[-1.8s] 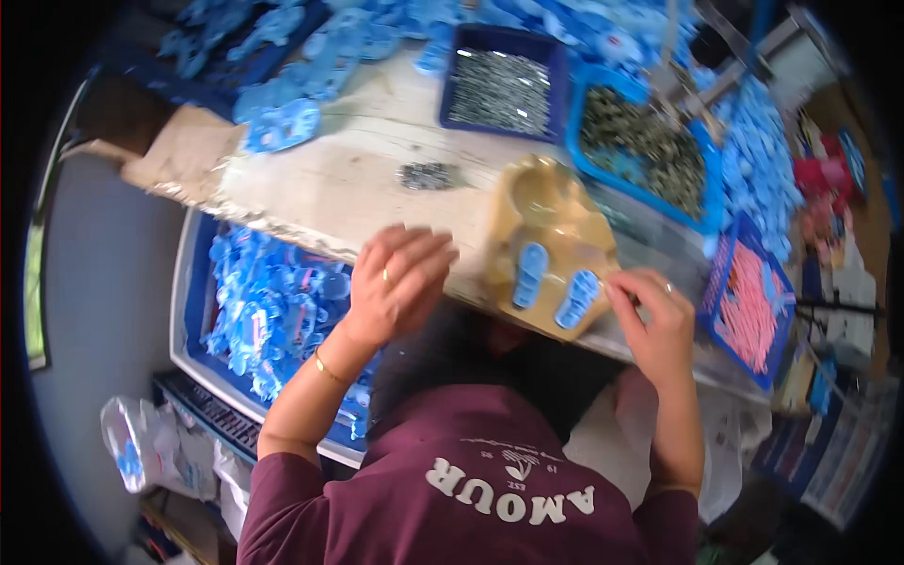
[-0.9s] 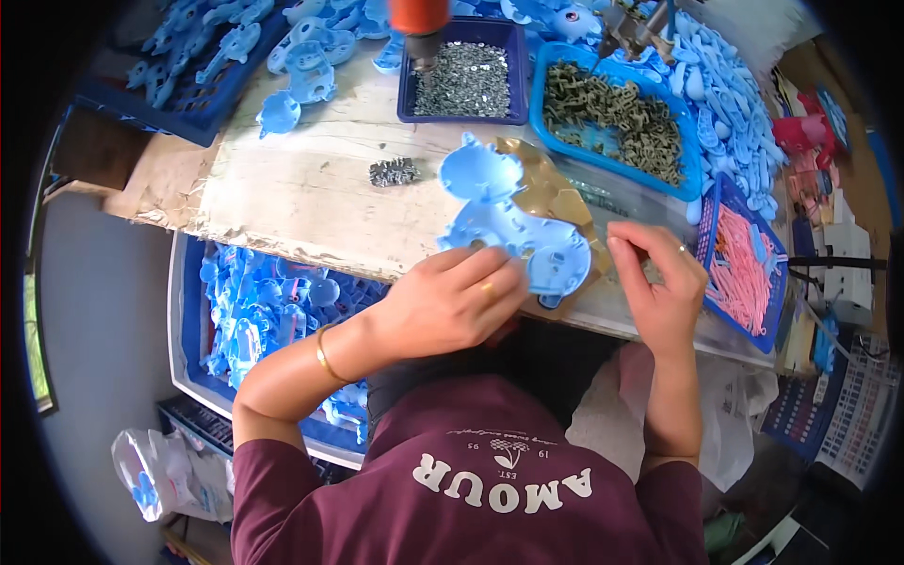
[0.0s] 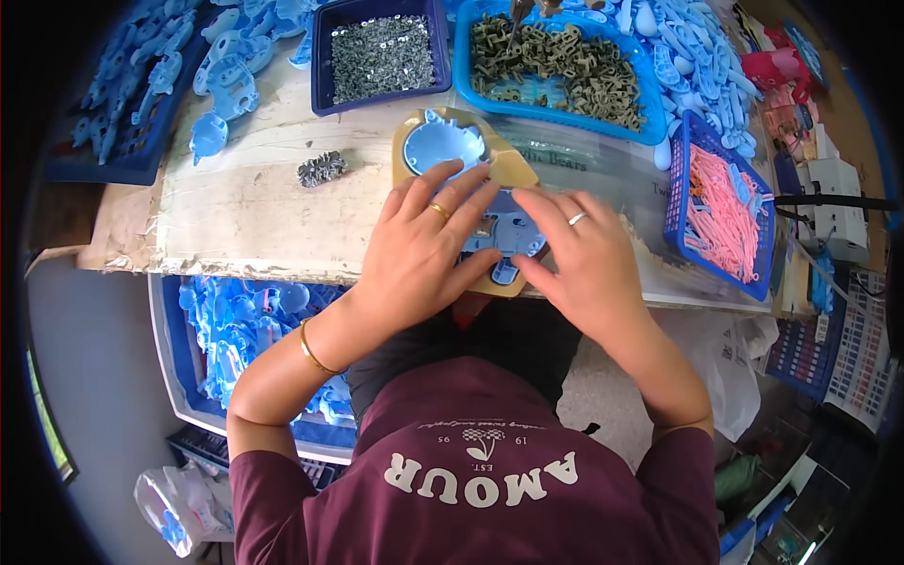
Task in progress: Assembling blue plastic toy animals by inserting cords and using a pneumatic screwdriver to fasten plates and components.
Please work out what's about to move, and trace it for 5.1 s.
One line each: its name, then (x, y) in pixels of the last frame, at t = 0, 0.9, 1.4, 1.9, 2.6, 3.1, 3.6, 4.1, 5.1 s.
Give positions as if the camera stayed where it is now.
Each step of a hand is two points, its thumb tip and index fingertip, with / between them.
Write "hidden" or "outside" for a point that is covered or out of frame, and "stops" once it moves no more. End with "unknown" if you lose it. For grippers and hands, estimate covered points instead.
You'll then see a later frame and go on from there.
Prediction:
small olive plastic clip: hidden hidden (521, 176) (498, 169) (502, 201) (472, 221) (444, 219) stops
pink plastic lever: hidden hidden hidden hidden (523, 202) (495, 214) (454, 217) (480, 221) (490, 220)
orange power screwdriver: (302, 5) (302, 5) (302, 5) (302, 5) (302, 5) (302, 5) (302, 5) (302, 5) outside
left hand: (489, 255)/(492, 185) (493, 250)/(495, 181) (506, 186)/(511, 167) (482, 169)/(482, 162) (491, 180)/(490, 183) (455, 174)/(460, 172) (421, 202)/(421, 185) (447, 258)/(451, 224) (377, 107)/(372, 102)
right hand: (527, 261)/(520, 199) (610, 99)/(612, 101) (705, 184)/(704, 177) (711, 196)/(720, 180) (531, 221)/(537, 216) (492, 223)/(490, 206) (467, 224)/(477, 214) (512, 233)/(517, 224) outside

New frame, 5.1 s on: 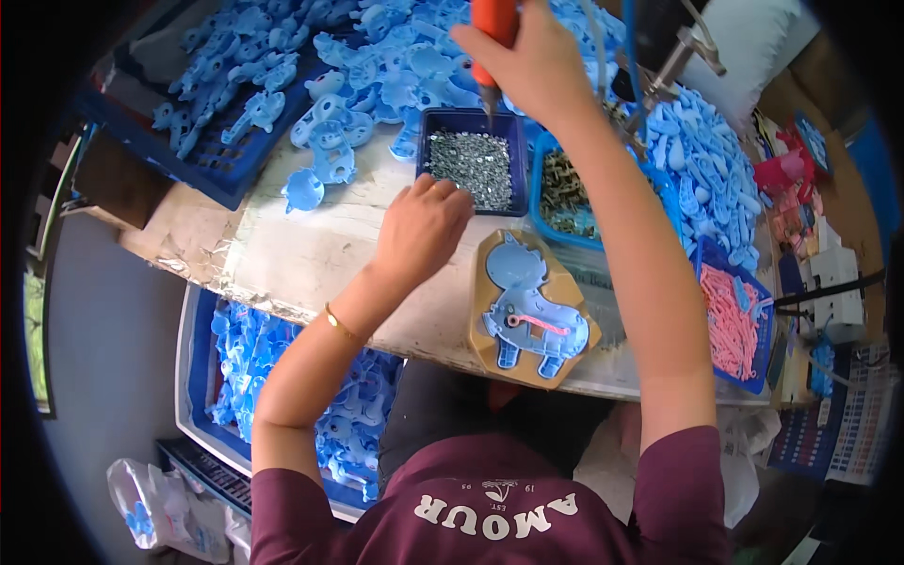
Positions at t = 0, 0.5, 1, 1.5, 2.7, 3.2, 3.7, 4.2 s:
orange power screwdriver: (493, 28) (603, 82) (634, 125) (639, 168) (667, 228) (648, 195) (435, 59) (435, 59)
black and steel pneumatic tool: (671, 64) (671, 64) (671, 64) (671, 64) (671, 64) (671, 64) (671, 64) (638, 195)
left hand: (466, 213)/(463, 208) (481, 191)/(475, 186) (527, 262)/(523, 252) (548, 295)/(541, 283) (545, 353)/(545, 332) (545, 355)/(556, 329) (511, 352)/(527, 330) (516, 355)/(530, 316)
right hand: (462, 25)/(486, 4) (536, 149)/(552, 102) (560, 185)/(560, 133) (566, 209)/(568, 168) (588, 281)/(594, 245) (582, 264)/(592, 207) (694, 5)/outside (626, 125)/(642, 6)

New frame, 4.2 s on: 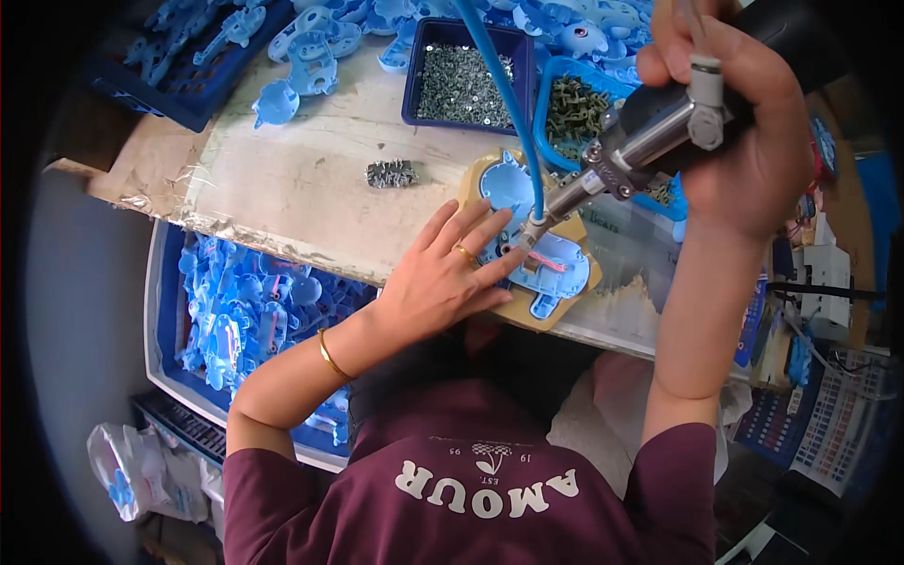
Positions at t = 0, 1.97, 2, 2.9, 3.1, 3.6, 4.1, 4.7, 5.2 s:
black and steel pneumatic tool: (664, 130) (488, 87) stops
blue toy leg piece: hidden (583, 285) (585, 283) (557, 279) (542, 277) (504, 274) stops
blue toy leg piece: hidden hidden hidden (629, 217) (557, 276) (548, 293) (543, 298) stops
left hand: (502, 294)/(521, 251) (557, 320)/(588, 272) (562, 318)/(591, 273) (534, 330)/(549, 302) (515, 359)/(532, 345) (354, 318)/(357, 299) (297, 328)/(293, 306) (207, 318)/(202, 302) (229, 340)/(214, 321)

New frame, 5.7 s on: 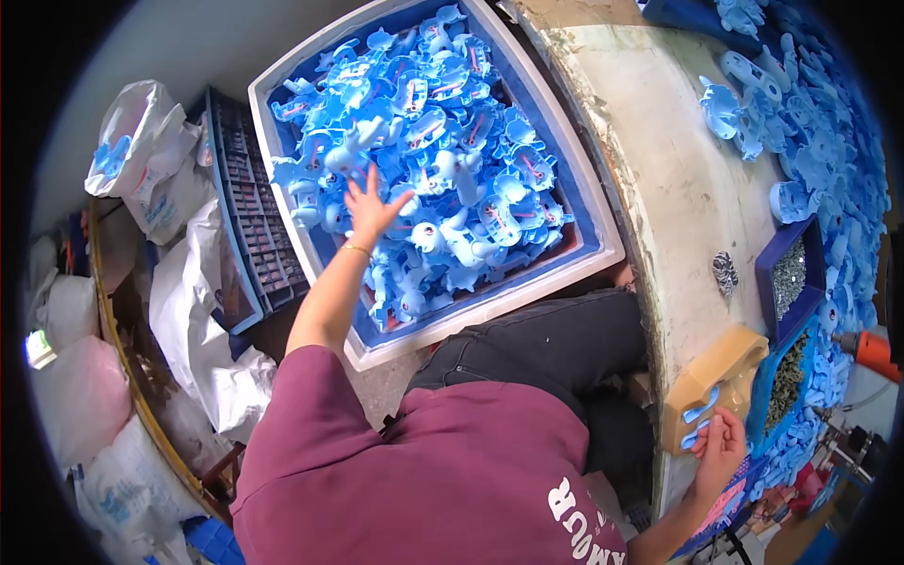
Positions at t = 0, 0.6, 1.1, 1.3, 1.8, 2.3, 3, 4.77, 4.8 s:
left hand: (410, 199)/(368, 162) (347, 166)/(332, 159) (418, 161)/(394, 148) (395, 118)/(366, 115) (420, 72)/(384, 54) (488, 247)/(529, 236) (420, 146)/(396, 117) (806, 164)/(812, 145) (802, 152)/(807, 133)
right hand: (716, 418)/(715, 408) (720, 426)/(719, 417) (711, 431)/(709, 423) (710, 421)/(709, 412) (710, 421)/(709, 411) (709, 423)/(708, 413) (708, 443)/(707, 433) unknown

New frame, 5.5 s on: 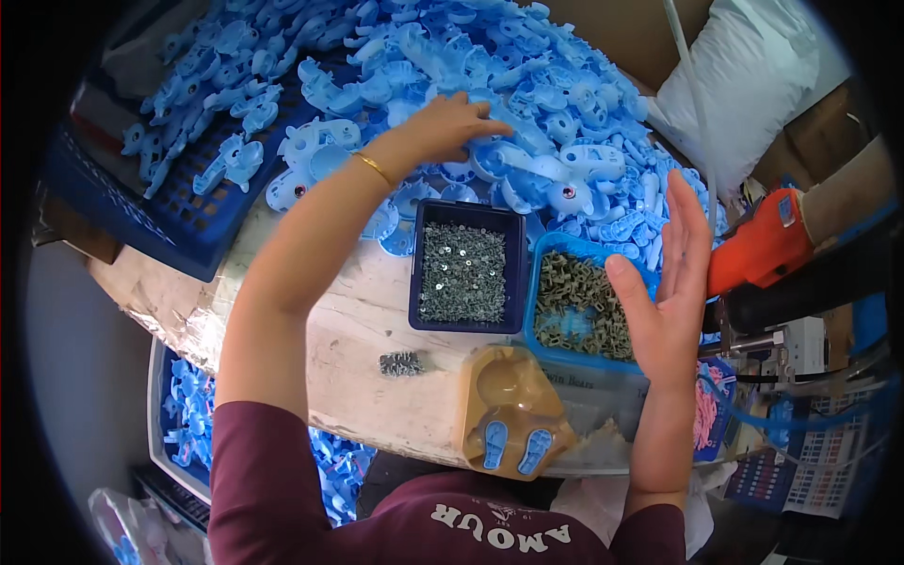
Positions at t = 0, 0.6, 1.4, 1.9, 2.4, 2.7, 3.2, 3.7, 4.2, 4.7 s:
orange power screwdriver: (760, 244) (766, 251) (770, 252) (770, 262) (773, 272) (769, 268) (760, 271) (767, 250) (754, 233) (745, 244)
black and steel pneumatic tool: (777, 314) (774, 314) (782, 306) (788, 322) (786, 326) (779, 310) (778, 306) (796, 328) (785, 311) (778, 308)
bunch of blue toy shells: hidden hidden hidden hidden hidden hidden hidden (206, 68) (222, 61) (290, 60)
left hand: (459, 153)/(509, 130) (479, 151)/(487, 126) (381, 134)/(347, 128) (584, 181)/(577, 129) (511, 138)/(536, 90) (373, 89)/(409, 34) (402, 91)/(401, 61) (237, 80)/(200, 70) (252, 89)/(228, 63) (302, 145)/(305, 83)
right hand: (614, 257)/(675, 181) (627, 269)/(678, 195) (641, 274)/(688, 209) (639, 292)/(688, 220) (640, 300)/(683, 230) (630, 300)/(673, 225) (633, 309)/(670, 231) (661, 310)/(704, 235) (658, 296)/(696, 225) (640, 304)/(674, 228)

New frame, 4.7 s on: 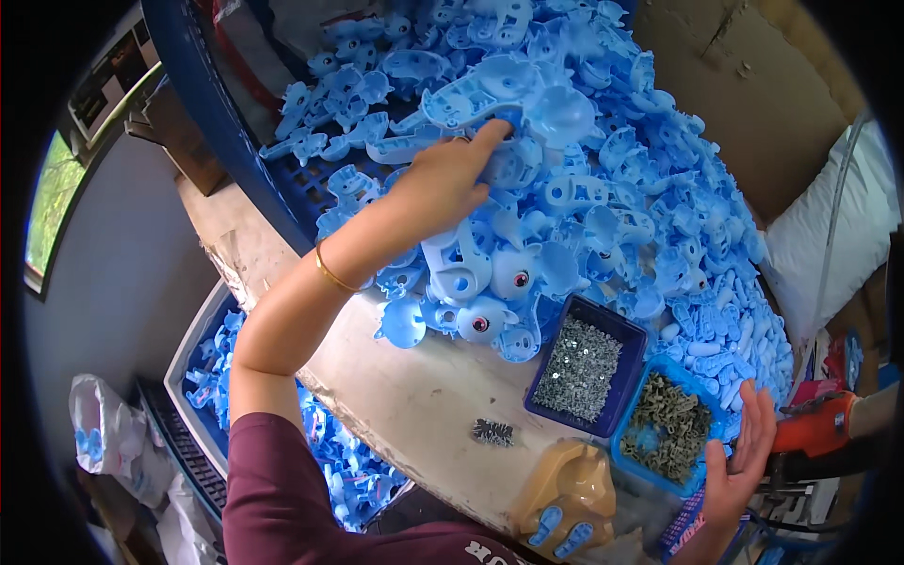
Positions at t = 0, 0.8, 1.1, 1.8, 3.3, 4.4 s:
orange power screwdriver: (811, 425) (815, 398) (813, 381) hidden (812, 443) (650, 329)
black and steel pneumatic tool: (811, 470) (809, 457) (814, 451) hidden (819, 464) (778, 419)
blue toy animal body shell: hidden hidden hidden hidden (538, 216) (527, 517)
left hand: (478, 192)/(501, 131) (557, 104)/(525, 70) (582, 112)/(538, 59) (464, 156)/(475, 138) (480, 238)/(550, 221) (462, 550)/(517, 490)

